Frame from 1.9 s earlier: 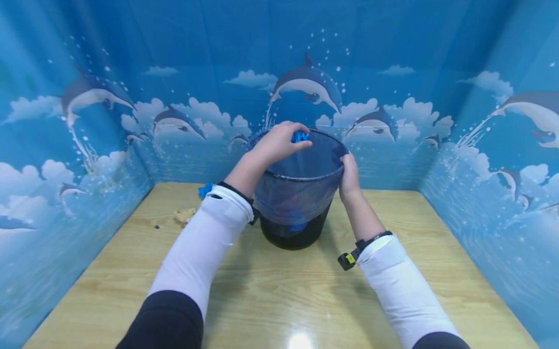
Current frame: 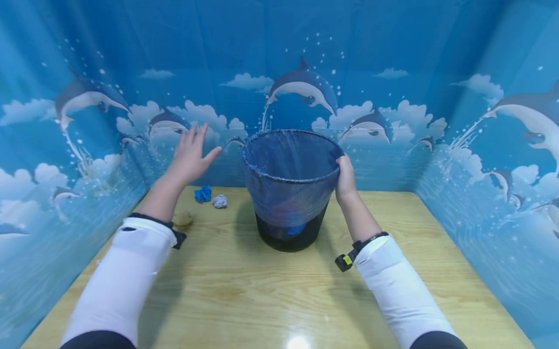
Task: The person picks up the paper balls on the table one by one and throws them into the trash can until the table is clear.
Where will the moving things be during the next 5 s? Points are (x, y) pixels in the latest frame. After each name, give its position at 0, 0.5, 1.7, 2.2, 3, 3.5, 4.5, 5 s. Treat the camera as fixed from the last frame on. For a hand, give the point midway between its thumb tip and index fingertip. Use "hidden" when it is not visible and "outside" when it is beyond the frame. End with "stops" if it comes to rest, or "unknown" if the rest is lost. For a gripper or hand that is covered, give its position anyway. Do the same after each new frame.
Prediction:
yellow crumpled paper ball: (183, 219) (183, 219) hidden (190, 216) (194, 218) (195, 219) (189, 218) (187, 213)
left hand: (212, 134) (197, 158) (192, 204) (192, 215) (194, 220) (194, 220) (190, 221) (188, 215)

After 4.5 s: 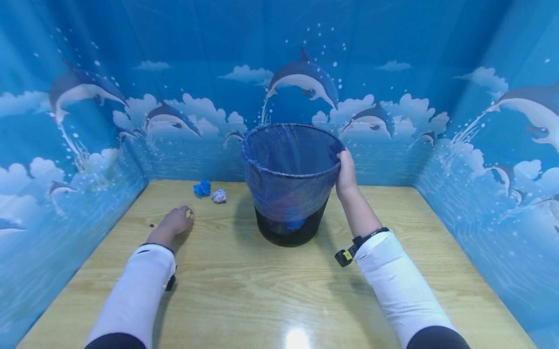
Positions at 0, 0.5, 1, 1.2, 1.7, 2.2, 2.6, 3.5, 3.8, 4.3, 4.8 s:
yellow crumpled paper ball: (188, 213) (186, 209) (183, 187) (182, 177) (181, 155) (214, 143) (242, 134) (276, 133) (281, 135) (284, 138) hidden
left hand: (189, 217) (187, 211) (185, 187) (186, 176) (189, 146) (223, 136) (252, 130) (286, 133) (291, 135) (294, 136) (289, 126)

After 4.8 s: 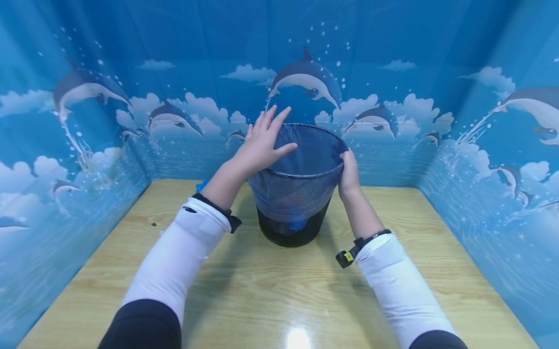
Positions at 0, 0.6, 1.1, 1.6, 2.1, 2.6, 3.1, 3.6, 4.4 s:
left hand: (291, 126) (272, 114) (237, 109) (212, 117) unknown

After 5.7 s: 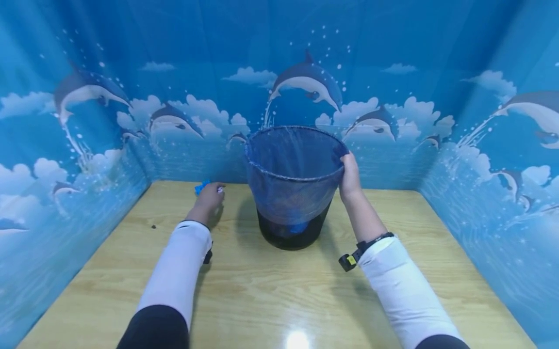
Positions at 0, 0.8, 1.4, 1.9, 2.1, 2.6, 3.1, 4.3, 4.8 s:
white crumpled paper ball: (220, 190) (210, 152) (223, 125) (262, 123) (272, 132) (286, 141) hidden hidden hidden
left hand: (221, 188) (215, 145) (229, 116) (268, 117) (282, 126) (296, 137) (295, 136) (216, 131) (201, 155)

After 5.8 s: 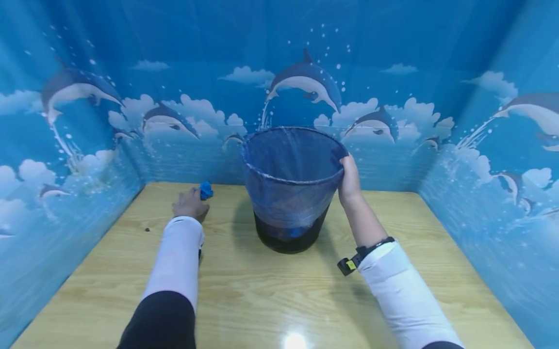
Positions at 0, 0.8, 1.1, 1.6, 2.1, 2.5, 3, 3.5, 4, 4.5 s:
blue crumpled paper ball: (206, 190) (227, 190) (226, 188) (219, 185) (211, 180) (204, 177) (209, 149) (218, 126) (254, 113) (286, 124)
left hand: (202, 196) (227, 186) (231, 197) (220, 204) (206, 203) (207, 181) (214, 146) (225, 122) (263, 107) (297, 122)

